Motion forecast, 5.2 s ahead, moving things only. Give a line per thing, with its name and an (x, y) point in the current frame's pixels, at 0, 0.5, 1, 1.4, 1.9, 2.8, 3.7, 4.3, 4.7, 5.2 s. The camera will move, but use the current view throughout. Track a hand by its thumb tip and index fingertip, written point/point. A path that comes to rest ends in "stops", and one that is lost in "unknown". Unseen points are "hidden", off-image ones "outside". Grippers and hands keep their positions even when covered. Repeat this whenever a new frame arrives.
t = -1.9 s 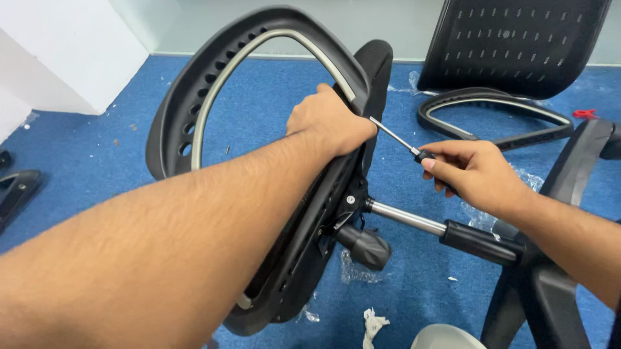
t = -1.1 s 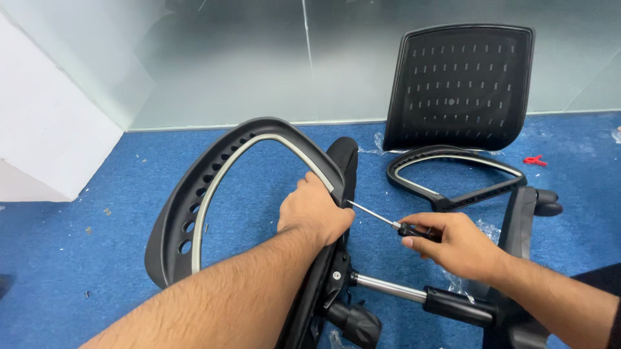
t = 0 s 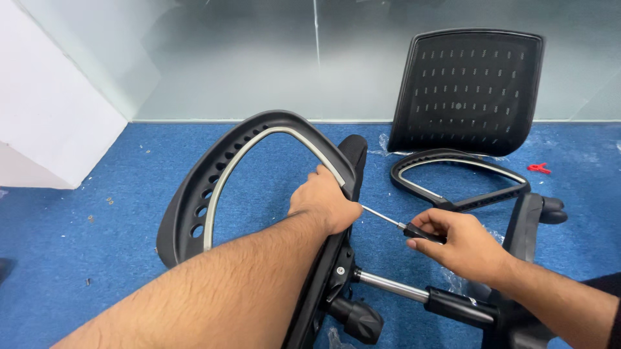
black-handled screwdriver: (406, 228) (403, 230) (388, 233) (384, 240) (378, 238) (371, 237) (370, 236) (368, 230) (369, 227) (365, 233)
black office chair seat with armrest and base: (328, 264) (325, 263) (316, 266) (315, 265) (313, 263) (308, 264) (309, 264) (309, 257) stops
left hand: (355, 210)/(322, 179) (353, 216)/(319, 179) (334, 225)/(303, 184) (332, 225)/(305, 185) (327, 225)/(299, 185) (319, 227)/(291, 190) (319, 227)/(293, 189) (316, 224)/(297, 191) stops
right hand: (406, 243)/(412, 232) (402, 245)/(409, 232) (392, 244)/(392, 232) (389, 245)/(386, 249) (378, 248)/(389, 263) (372, 243)/(376, 241) (371, 242)/(374, 241) (367, 234)/(371, 229) (366, 234)/(370, 224) (366, 237)/(367, 230)

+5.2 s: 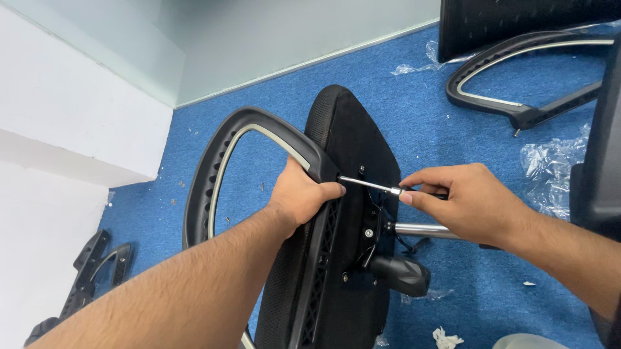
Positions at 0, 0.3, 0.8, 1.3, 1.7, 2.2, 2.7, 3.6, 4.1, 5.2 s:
black-handled screwdriver: (400, 192) (397, 198) (400, 195) (405, 184) (402, 185) (405, 181) (399, 174) (437, 191) (472, 239) outside
black office chair seat with armrest and base: (341, 225) (340, 225) (341, 227) (341, 228) (338, 230) (339, 229) (336, 228) (341, 232) (359, 266) outside
left hand: (339, 193)/(314, 159) (339, 193)/(315, 159) (340, 193)/(313, 157) (340, 194)/(309, 155) (340, 195)/(305, 153) (340, 194)/(304, 154) (340, 197)/(299, 152) (344, 191)/(299, 152) (371, 216)/(310, 195) outside/(300, 348)
right hand: (401, 199)/(403, 186) (399, 197)/(399, 208) (405, 212)/(409, 200) (406, 194)/(406, 178) (405, 175)/(415, 197) (409, 188)/(407, 181) (396, 178)/(394, 171) (439, 194)/(442, 194) (484, 241)/(483, 238) outside

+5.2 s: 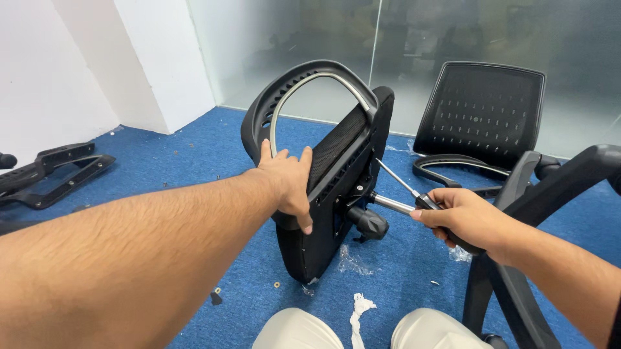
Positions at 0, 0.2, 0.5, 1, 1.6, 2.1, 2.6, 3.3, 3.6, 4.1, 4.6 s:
black-handled screwdriver: (421, 199) (408, 207) (407, 206) (395, 209) (366, 223) (367, 227) (366, 232) (365, 237) stops
left hand: (306, 232)/(305, 146) (294, 242)/(308, 158) (288, 227)/(308, 163) (303, 236)/(306, 157) (313, 209)/(296, 155) (318, 212)/(296, 170) (317, 214)/(297, 175) (326, 218)/(296, 174) (327, 215)/(296, 176) (319, 216)/(298, 182) (317, 215)/(297, 180)
right hand: (406, 213)/(424, 224) (396, 221)/(416, 230) (394, 220)/(412, 229) (387, 220)/(394, 231) (362, 235)/(370, 225) (363, 241)/(366, 221) (363, 242)/(367, 239) (372, 255)/(363, 235) (370, 257)/(363, 227) (374, 259)/(368, 233) (371, 246)/(370, 248)

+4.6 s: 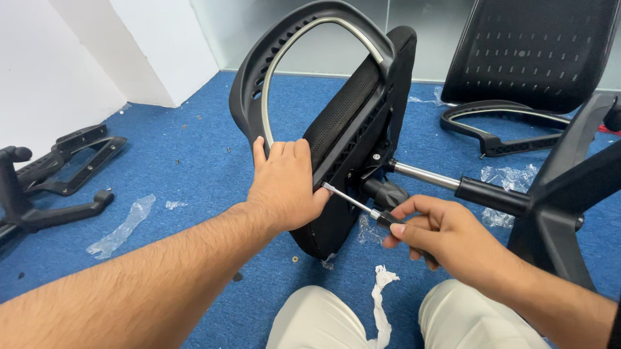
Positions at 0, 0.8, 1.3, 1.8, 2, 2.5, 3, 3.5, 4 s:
right hand: (390, 224)/(388, 223) (386, 223)/(394, 228) (394, 210)/(380, 231) (384, 220)/(386, 232) (385, 223)/(391, 232) (383, 223)/(388, 221) (393, 200)/(391, 227) (376, 220)/(393, 227) (380, 209)/(380, 240)

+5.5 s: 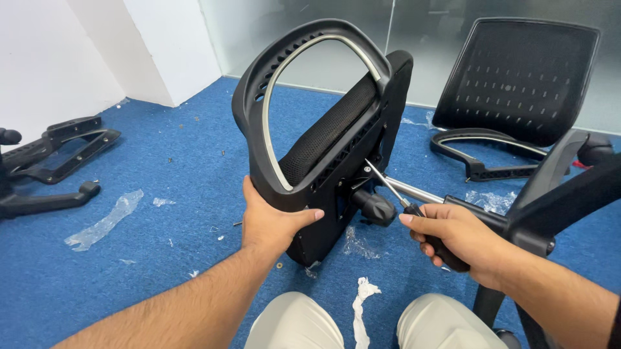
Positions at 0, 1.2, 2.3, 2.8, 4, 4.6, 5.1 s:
black-handled screwdriver: (410, 208) (435, 146) (418, 167) (407, 161) (394, 149) (374, 139) (346, 105)
black office chair seat with armrest and base: (344, 160) (350, 152) (333, 150) (321, 140) (322, 131) (318, 128) (323, 100)
small scrap of clear plastic wrap: hidden (305, 226) (305, 226) (305, 226) (305, 226) (313, 81) (323, 87)
left hand: (318, 216)/(264, 176) (371, 100)/(334, 97) (328, 141)/(294, 116) (310, 136)/(278, 113) (312, 119)/(310, 115) (311, 102)/(315, 75) (317, 92)/(314, 92)
right hand: (401, 214)/(422, 236) (428, 153)/(428, 167) (398, 173)/(405, 168) (392, 172)/(396, 165) (386, 157)/(385, 159) (352, 143)/(364, 154) (324, 115)/(329, 119)

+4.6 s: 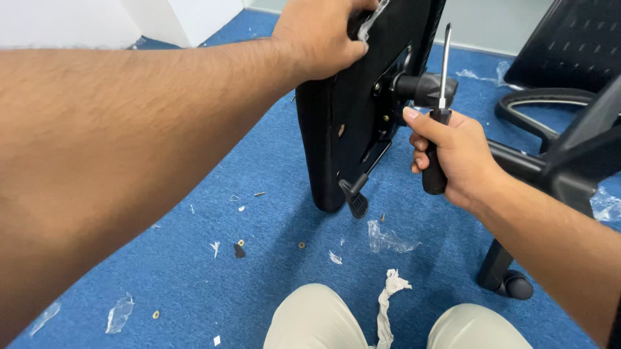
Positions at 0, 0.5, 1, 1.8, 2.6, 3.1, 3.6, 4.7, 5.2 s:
black-handled screwdriver: (441, 112) (410, 60) (414, 30) (392, 43) (413, 39) (469, 71) (534, 59) (591, 62) (613, 94)
black office chair seat with armrest and base: (364, 87) (380, 50) (389, 19) (380, 31) (394, 22) (382, 32) (389, 38) (364, 63) (397, 59)
small scrap of clear plastic wrap: (372, 21) (383, 30) (377, 41) (364, 73) (389, 68) (431, 94) hidden hidden hidden
left hand: (360, 50)/(372, 10) (374, 37)/(369, 36) (383, 7)/(381, 13) (373, 5)/(353, 10) outside outside (388, 6)/outside (365, 19)/(318, 4) (397, 17)/outside
right hand: (409, 114)/(423, 131) (378, 72)/(382, 78) (372, 54)/(379, 53) (367, 40)/(367, 73) (378, 50)/(387, 64) (433, 77)/(426, 71) (490, 70)/(493, 64) (557, 72)/(547, 95) (578, 101)/(573, 118)

